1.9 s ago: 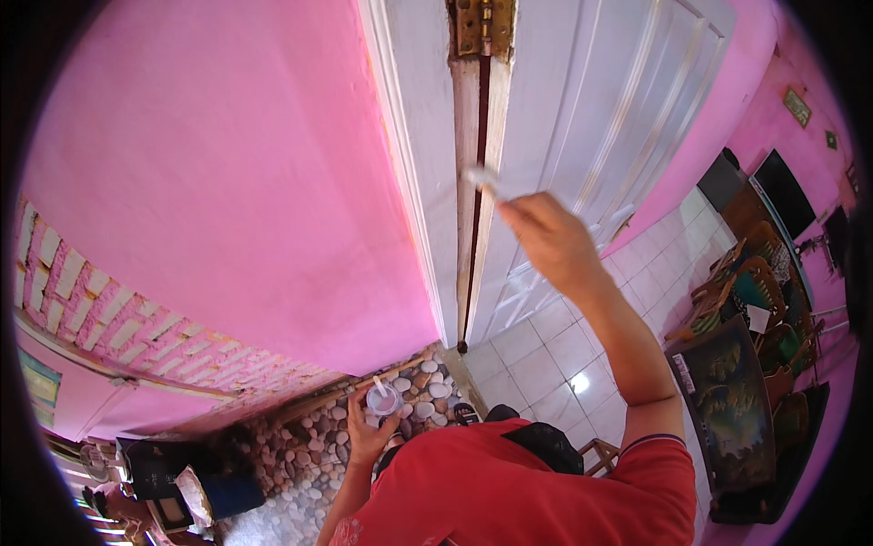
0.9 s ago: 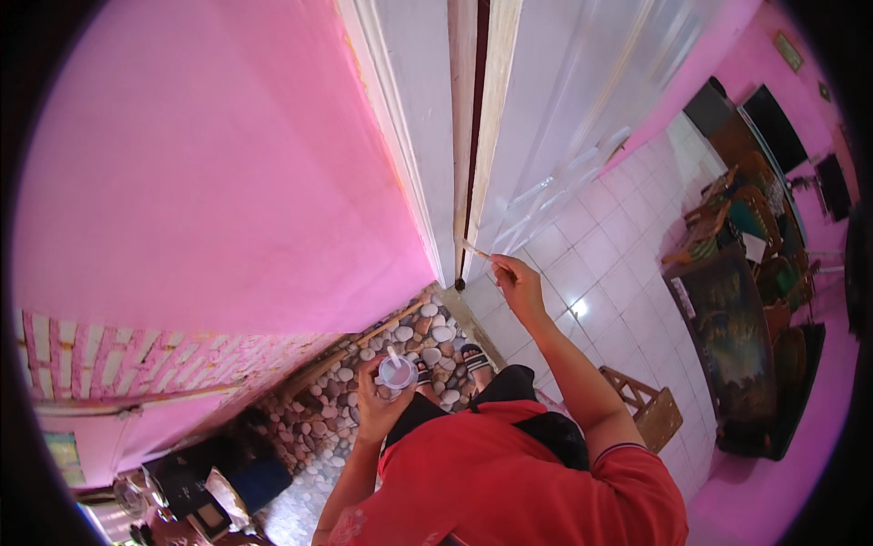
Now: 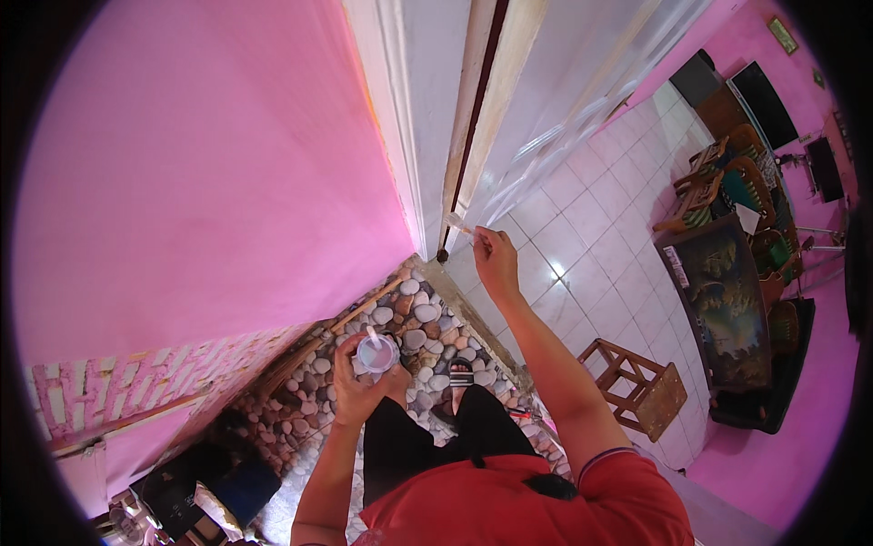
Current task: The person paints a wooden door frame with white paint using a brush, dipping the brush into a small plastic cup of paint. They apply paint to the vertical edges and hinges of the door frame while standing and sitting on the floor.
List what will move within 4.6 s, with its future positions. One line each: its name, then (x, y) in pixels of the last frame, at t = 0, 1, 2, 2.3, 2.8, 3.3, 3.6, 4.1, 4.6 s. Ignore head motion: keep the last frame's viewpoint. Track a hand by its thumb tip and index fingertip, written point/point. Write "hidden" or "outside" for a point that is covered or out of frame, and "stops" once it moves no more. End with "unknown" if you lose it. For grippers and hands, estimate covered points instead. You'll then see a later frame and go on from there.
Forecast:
small paintbrush: (468, 231) (492, 184) (482, 187) (466, 220) (465, 270) (433, 287) (429, 290) (433, 286) (446, 268)
small plastic paint cup with stirring stick: (377, 355) (382, 303) (398, 287) (408, 286) (418, 283) stops
left hand: (393, 368)/(360, 338) (395, 314)/(373, 291) (410, 297)/(386, 280) (421, 297)/(399, 279) (429, 293)/(407, 274) stops
right hand: (478, 239)/(480, 229) (505, 206)/(511, 194) (487, 216)/(488, 204) (483, 237)/(479, 226) (492, 273)/(496, 260) (447, 282)/(445, 274) (439, 285)/(437, 278) (445, 280)/(443, 271) (469, 256)/(467, 249)

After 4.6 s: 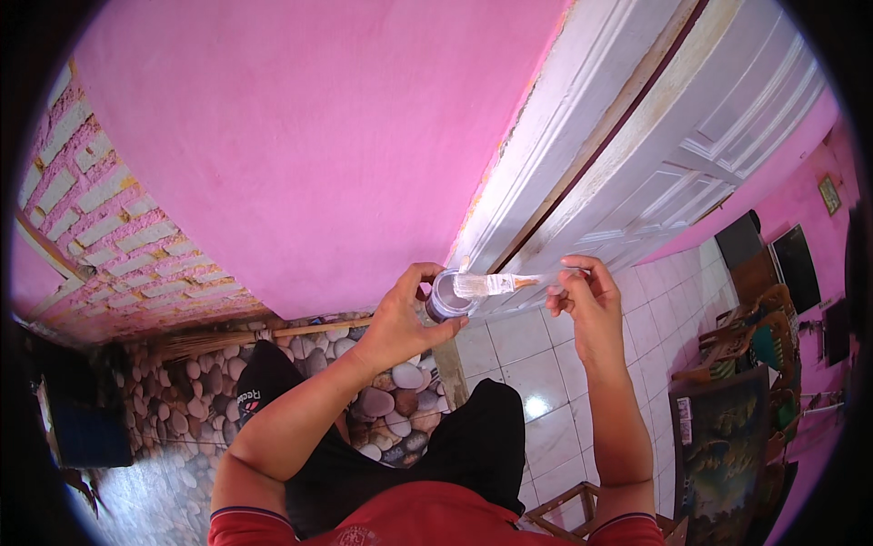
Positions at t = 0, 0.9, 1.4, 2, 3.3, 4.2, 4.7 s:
small paintbrush: (516, 283) (590, 244) (604, 189) (592, 204) (703, 55) (723, 44) (524, 259)
small plastic paint cup with stirring stick: (450, 296) (453, 286) (448, 285) (443, 287) (432, 283) (434, 293) (421, 296)
left hand: (462, 324)/(443, 272) (464, 314)/(446, 265) (456, 314)/(441, 264) (449, 315)/(434, 265) (445, 310)/(429, 265) (443, 317)/(428, 272) (431, 325)/(414, 274)
right hand: (565, 273)/(563, 263) (632, 258)/(627, 256) (634, 193)/(637, 196) (610, 206)/(618, 213) (728, 42)/(729, 61) (738, 76)/(741, 90) (524, 285)/(530, 288)

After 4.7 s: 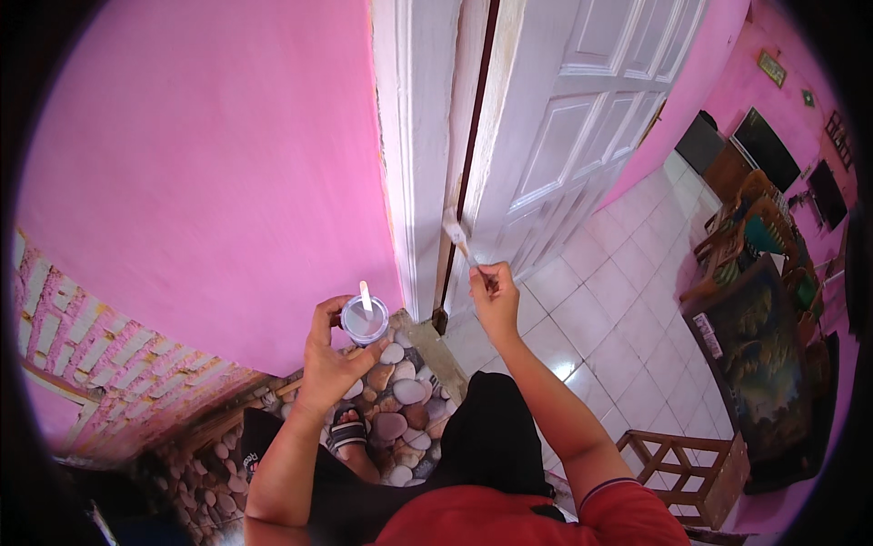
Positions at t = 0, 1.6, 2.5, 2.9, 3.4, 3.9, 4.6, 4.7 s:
small paintbrush: (464, 247) (480, 191) (464, 258) (455, 268) (450, 314) (444, 317) stops
small plastic paint cup with stirring stick: (364, 319) (369, 310) (347, 321) (348, 327) (314, 364) (302, 369) stops
left hand: (383, 343)/(351, 302) (387, 332)/(356, 291) (370, 342)/(337, 302) (369, 351)/(334, 307) (337, 385)/(294, 337) (327, 389)/(281, 346) stops
right hand: (472, 271)/(480, 272) (491, 199)/(504, 199) (475, 281)/(473, 269) (466, 290)/(462, 277) (460, 324)/(455, 316) (448, 326)/(444, 319) stops

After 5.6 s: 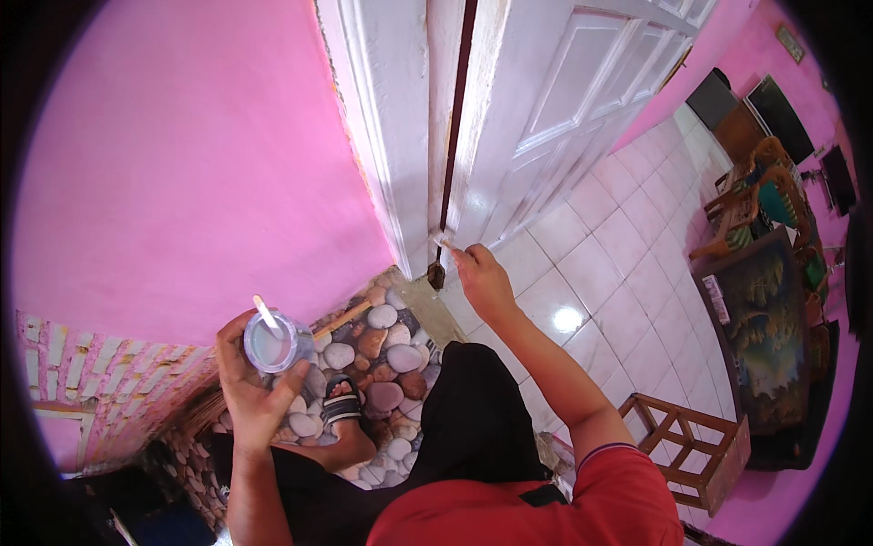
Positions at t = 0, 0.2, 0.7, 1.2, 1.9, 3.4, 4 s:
small paintbrush: (450, 248) (448, 223) (471, 197) (444, 273) (455, 196) (485, 29) outside
small plastic paint cup with stirring stick: (277, 343) (282, 334) (293, 331) (268, 353) (287, 333) (308, 296) (316, 298)
left hand: (303, 368)/(255, 315) (307, 358)/(261, 308) (321, 358)/(272, 306) (296, 379)/(244, 326) (313, 359)/(268, 307) (334, 321)/(291, 277) (341, 323)/(295, 278)
right hand: (462, 265)/(457, 251) (460, 243)/(454, 227) (495, 230)/(492, 213) (452, 284)/(447, 275) (470, 223)/(466, 206) (529, 73)/(511, 40) outside

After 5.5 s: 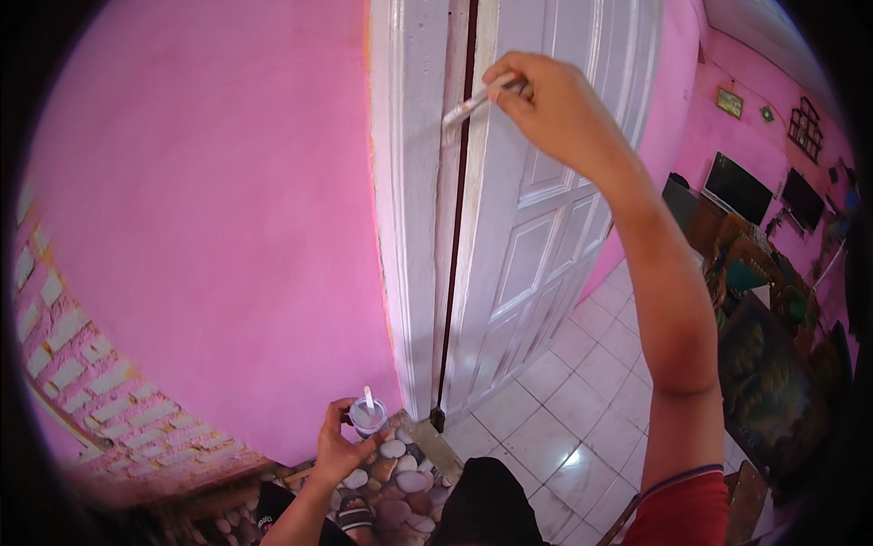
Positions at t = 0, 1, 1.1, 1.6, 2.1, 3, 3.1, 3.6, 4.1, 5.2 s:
small paintbrush: (477, 100) outside outside hidden hidden hidden hidden hidden hidden hidden
small plastic paint cup with stirring stick: (367, 416) (200, 348) (173, 349) (105, 269) (122, 191) (140, 209) (144, 217) (156, 206) (164, 190) (159, 201)
left hand: (384, 434)/(357, 405) (238, 405)/(188, 316) (209, 411)/(162, 307) (115, 321)/(106, 241) (135, 227)/(121, 170) (161, 236)/(134, 195) (166, 245)/(137, 199) (178, 242)/(150, 188) (182, 229)/(156, 175) (179, 238)/(153, 184)
right hand: (502, 91)/(494, 85) outside outside unknown

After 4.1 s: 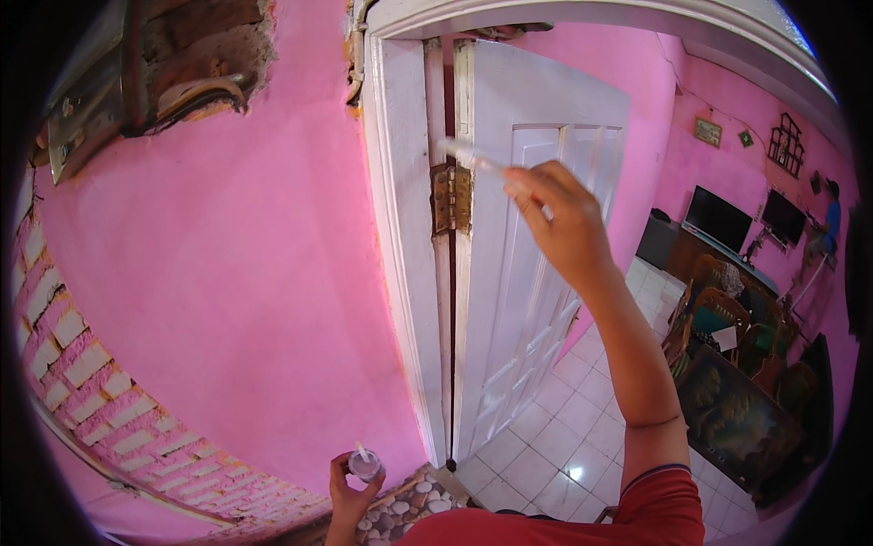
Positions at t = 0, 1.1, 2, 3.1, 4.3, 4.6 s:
small paintbrush: (482, 161) (468, 87) (475, 197) (811, 172) hidden hidden
small plastic paint cup with stirring stick: (364, 464) (362, 466) (367, 468) (417, 449) (528, 439) (550, 451)
left hand: (383, 476)/(353, 457) (381, 477)/(352, 459) (387, 478)/(358, 460) (434, 465)/(414, 437) (528, 460)/(537, 429) (540, 470)/(556, 441)
right hand: (510, 190)/(506, 171) (485, 104)/(483, 87) (495, 222)/(493, 203) (811, 228)/(825, 209) unknown

